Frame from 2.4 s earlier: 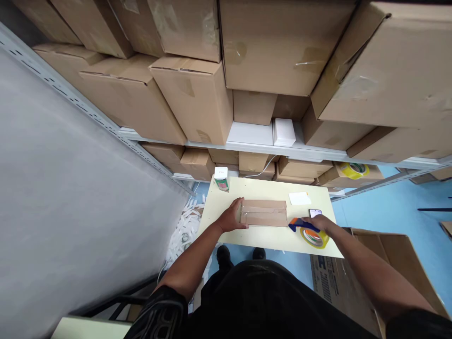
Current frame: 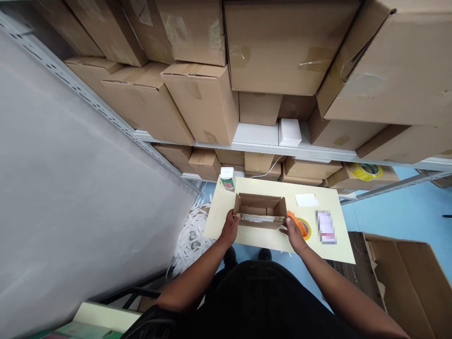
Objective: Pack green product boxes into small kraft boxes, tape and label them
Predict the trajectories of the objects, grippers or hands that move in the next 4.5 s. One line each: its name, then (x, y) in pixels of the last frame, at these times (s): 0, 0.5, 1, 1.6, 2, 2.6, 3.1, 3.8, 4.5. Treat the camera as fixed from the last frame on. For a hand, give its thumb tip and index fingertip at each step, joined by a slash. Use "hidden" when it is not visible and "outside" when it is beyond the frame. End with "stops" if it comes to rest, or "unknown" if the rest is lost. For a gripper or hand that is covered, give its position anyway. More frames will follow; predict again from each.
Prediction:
small kraft cardboard box: (261, 210) (262, 219) (261, 223) (192, 336) outside outside outside outside outside
left hand: (238, 213)/(239, 211) (242, 223)/(242, 215) (237, 234)/(236, 232) outside outside outside outside unknown
right hand: (287, 218)/(281, 215) (281, 224)/(281, 221) (280, 218)/(279, 216) (220, 281)/(225, 273) outside outside outside outside outside

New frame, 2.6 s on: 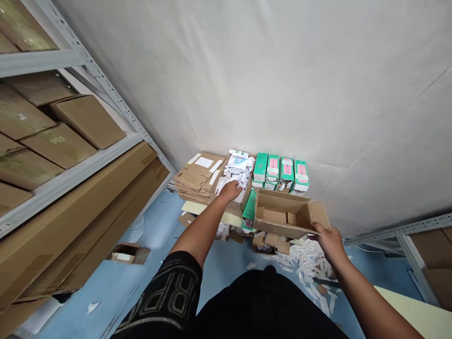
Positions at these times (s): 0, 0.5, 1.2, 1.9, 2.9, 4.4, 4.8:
small kraft cardboard box: (287, 215) (285, 202) (267, 200) (287, 204) outside outside outside
small crumpled white paper wad: hidden hidden (235, 169) (271, 204) hidden outside outside
left hand: (241, 188)/(239, 186) (245, 180)/(242, 172) (234, 171)/(234, 167) (263, 189)/(266, 187) outside outside outside
right hand: (311, 222)/(310, 224) (308, 208)/(305, 213) (289, 207)/(288, 211) (313, 226)/(312, 231) outside outside outside

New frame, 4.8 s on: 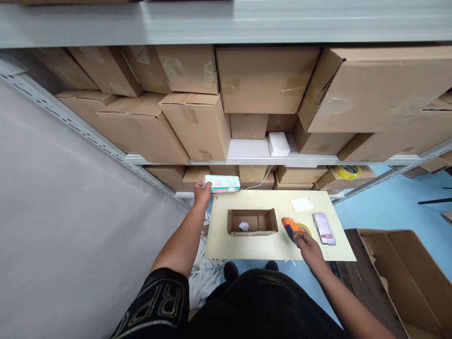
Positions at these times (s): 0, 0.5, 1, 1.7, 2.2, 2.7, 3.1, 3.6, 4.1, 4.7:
small kraft cardboard box: (252, 222) (252, 222) (252, 222) (251, 225) (252, 225) (252, 229) (240, 249) outside outside outside
green and white product box: (222, 184) (246, 211) (253, 220) (251, 220) (253, 222) (253, 228) (238, 241) outside outside outside
left hand: (211, 183)/(204, 183) (227, 213)/(221, 212) (236, 222)/(230, 219) (235, 230)/(236, 223) (233, 226)/(225, 217) (237, 238)/(227, 226) (214, 266)/(210, 260) outside unknown
right hand: (295, 235)/(292, 234) (270, 216)/(273, 209) unknown

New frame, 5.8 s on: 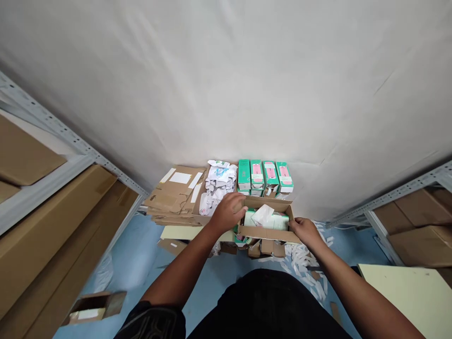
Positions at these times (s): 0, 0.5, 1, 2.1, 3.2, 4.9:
small kraft cardboard box: (268, 220) (312, 239) (410, 314) outside outside outside
green and white product box: (268, 220) (312, 239) (402, 314) outside outside hidden
crumpled white paper piece: (263, 215) (299, 232) (385, 299) outside hidden hidden
left hand: (245, 208)/(246, 198) (283, 224)/(284, 226) (358, 276)/(359, 278) outside outside outside
right hand: (291, 223)/(289, 229) (340, 257)/(336, 263) outside outside outside outside

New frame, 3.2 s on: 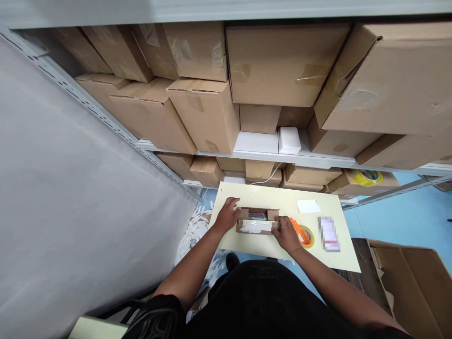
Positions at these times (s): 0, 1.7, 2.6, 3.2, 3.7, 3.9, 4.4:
orange and blue tape dispenser: (302, 234) (261, 221) (259, 221) (263, 221) stops
left hand: (239, 207)/(241, 201) (244, 215)/(248, 215) (239, 218)/(239, 216) (232, 217)/(233, 217) (229, 217)/(230, 217) (230, 219)/(232, 209) (230, 219)/(239, 215)
right hand: (275, 228)/(275, 220) (259, 219)/(266, 224) (255, 219)/(262, 222) (256, 218)/(264, 218) (257, 219)/(265, 220) (257, 221)/(266, 220) (257, 221)/(268, 223)

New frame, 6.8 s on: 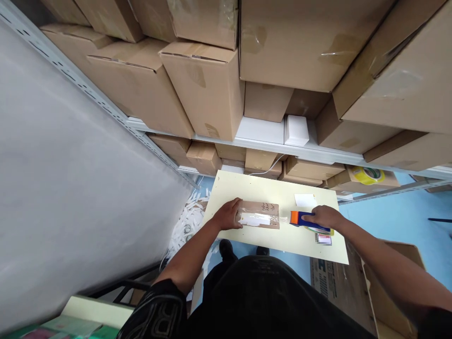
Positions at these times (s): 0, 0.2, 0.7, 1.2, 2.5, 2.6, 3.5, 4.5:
orange and blue tape dispenser: (309, 221) (298, 221) (302, 238) (288, 217) (287, 218) (286, 218) (299, 229) (282, 255)
left hand: (241, 228)/(244, 201) (241, 229)/(244, 201) (241, 229)/(244, 200) (243, 230)/(236, 209) (234, 212)/(236, 215) (231, 214)/(233, 215) (288, 215)/(287, 210) (278, 235)/(274, 235)
right hand: (302, 217)/(315, 222) (288, 216)/(301, 221) (293, 225)/(302, 235) (281, 220)/(286, 222) (276, 220)/(276, 221) (283, 224)/(283, 219) (305, 240)/(301, 236) (290, 256)/(291, 269)

